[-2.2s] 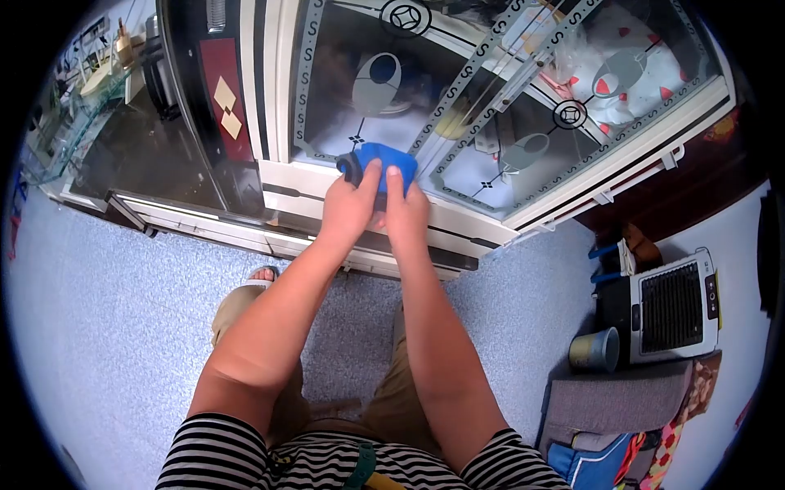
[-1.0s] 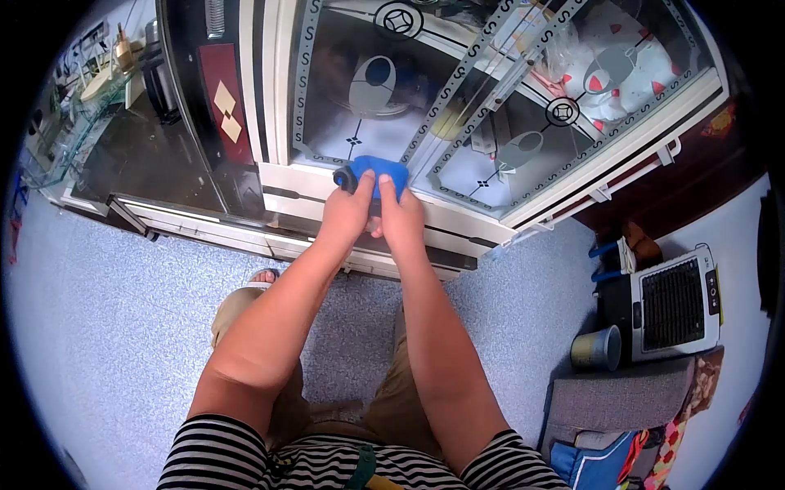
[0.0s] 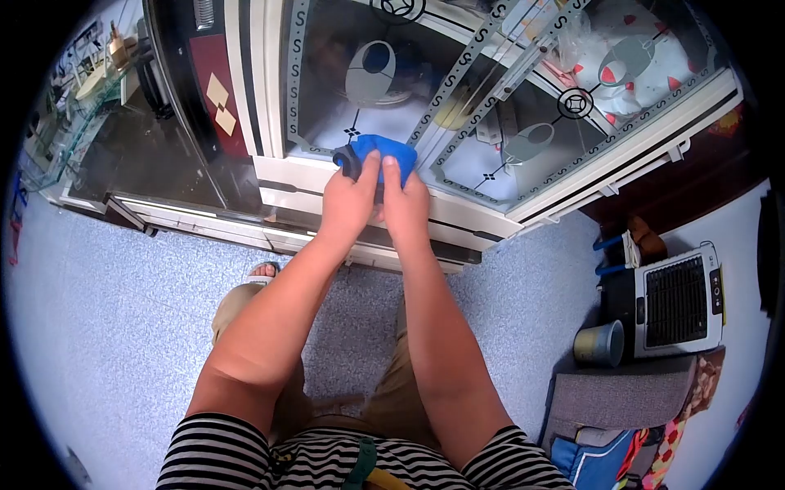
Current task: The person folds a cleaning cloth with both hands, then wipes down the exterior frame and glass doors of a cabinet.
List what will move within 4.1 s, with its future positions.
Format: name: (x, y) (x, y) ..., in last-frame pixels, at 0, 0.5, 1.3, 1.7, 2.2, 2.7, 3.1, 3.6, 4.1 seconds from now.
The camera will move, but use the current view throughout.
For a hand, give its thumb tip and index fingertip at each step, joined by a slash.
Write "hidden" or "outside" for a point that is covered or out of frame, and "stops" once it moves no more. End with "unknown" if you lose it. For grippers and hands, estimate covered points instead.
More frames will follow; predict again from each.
blue and gray cleaning cloth: (379, 158) (378, 154) (376, 157) (371, 165) (369, 165) (380, 157) (387, 159) (387, 169) (398, 163)
left hand: (374, 156)/(374, 176) (374, 155)/(369, 176) (372, 152)/(373, 179) (365, 163)/(370, 187) (364, 160)/(369, 188) (377, 157)/(371, 174) (383, 159)/(379, 184) (384, 165)/(381, 191) (398, 164)/(389, 185)
right hand: (390, 156)/(382, 181) (390, 157)/(378, 180) (386, 156)/(378, 180) (380, 168)/(375, 187) (376, 166)/(370, 187) (389, 158)/(380, 182) (401, 160)/(390, 184) (399, 167)/(388, 193) (413, 163)/(398, 184)

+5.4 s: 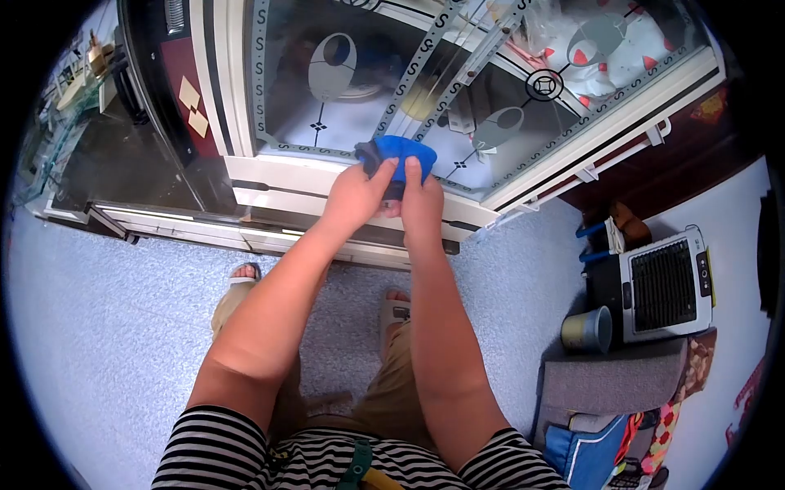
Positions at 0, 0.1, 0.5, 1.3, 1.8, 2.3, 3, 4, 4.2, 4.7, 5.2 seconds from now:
blue and gray cleaning cloth: (399, 159) (394, 164) (405, 159) (408, 163) (415, 163) (415, 172) (425, 178) (468, 183) (461, 195) (471, 192) (502, 191)
left hand: (392, 161)/(384, 184) (390, 165)/(380, 192) (398, 161)/(388, 187) (404, 167)/(390, 188) (410, 165)/(399, 189) (410, 179)/(394, 200) (420, 183)/(404, 204) (326, 203)/(313, 204) (320, 208)/(306, 208) (297, 192)/(282, 195) (294, 175)/(275, 178)
right hand: (413, 157)/(396, 174) (410, 162)/(393, 180) (424, 156)/(403, 174) (424, 161)/(407, 179) (434, 163)/(415, 180) (433, 170)/(415, 187) (446, 170)/(433, 179) (499, 177)/(478, 176) (485, 188)/(467, 192) (496, 187)/(477, 191) (532, 194)/(514, 189)

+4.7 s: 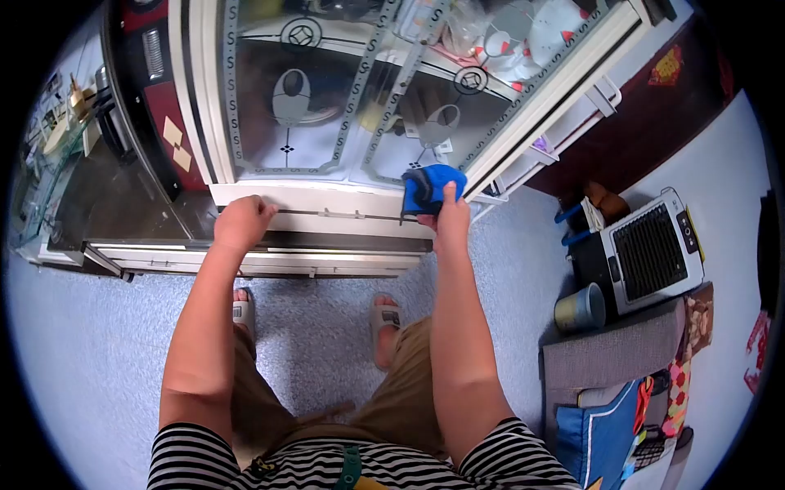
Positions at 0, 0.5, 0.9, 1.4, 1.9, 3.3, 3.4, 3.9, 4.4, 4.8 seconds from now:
blue and gray cleaning cloth: (430, 189) (458, 183) (445, 201) (439, 202) (446, 193) (445, 200) (442, 205) (424, 226) (416, 224) (410, 228)
left hand: (276, 210)/(263, 214) (271, 196)/(255, 201) stops
right hand: (452, 180)/(436, 187) (486, 181)/(471, 180) (462, 195)/(451, 202) (460, 195)/(448, 202) (467, 188)/(456, 192) (466, 194)/(453, 200) (463, 198)/(451, 206) (436, 217)/(434, 227) (430, 215)/(427, 224) (423, 219)/(421, 229)

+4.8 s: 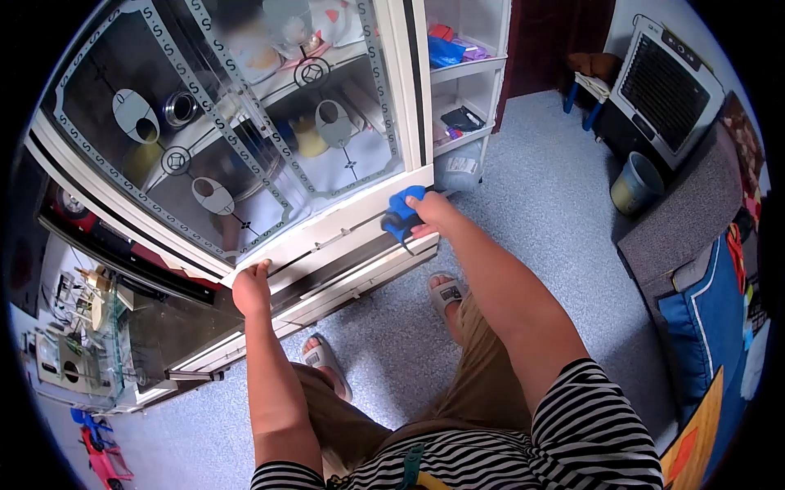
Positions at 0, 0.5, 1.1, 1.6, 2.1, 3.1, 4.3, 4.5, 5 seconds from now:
blue and gray cleaning cloth: (402, 212) (389, 215) (377, 220) (365, 221) (367, 226) (380, 214) (408, 193) (410, 196) (383, 201)
right hand: (406, 198)/(415, 206) (393, 197)/(401, 208) (383, 200)/(390, 211) (371, 203)/(377, 215) (374, 208)/(385, 218) (386, 194)/(395, 208) (418, 171)/(424, 185) (419, 175)/(426, 189) (391, 182)/(395, 196)

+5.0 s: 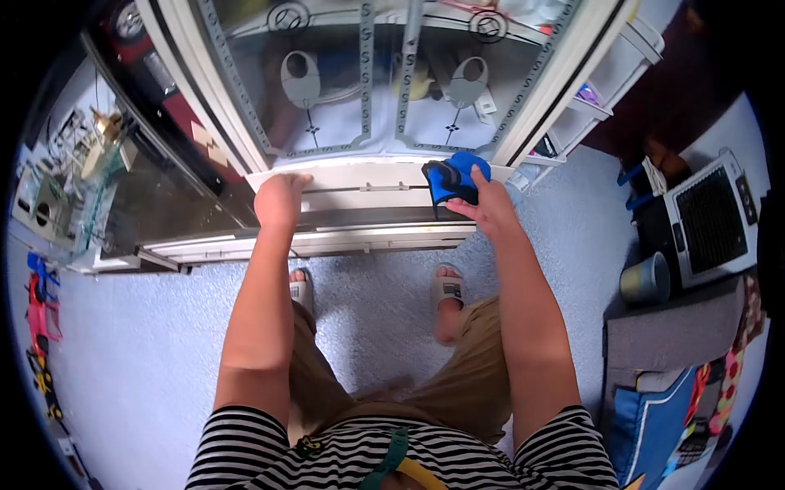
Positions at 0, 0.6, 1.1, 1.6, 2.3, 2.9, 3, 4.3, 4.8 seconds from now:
blue and gray cleaning cloth: (455, 178) (380, 181) (369, 171) (371, 173) (336, 181) (318, 181) (318, 189) (310, 193) (309, 180)
left hand: (307, 178)/(297, 185) (308, 178)/(298, 188) (307, 182)/(301, 189) (371, 167)/(364, 184) (325, 179)/(327, 188) (307, 178)/(305, 185) (309, 187)/(311, 196) (294, 189)/(304, 203) (293, 179)/(298, 192)
right hand: (474, 165)/(466, 179) (394, 170)/(387, 175) (387, 160)/(378, 162) (379, 168)/(372, 172) (337, 179)/(343, 182) (324, 184)/(323, 192) (322, 190)/(322, 201) (311, 190)/(324, 208) (309, 180)/(323, 200)

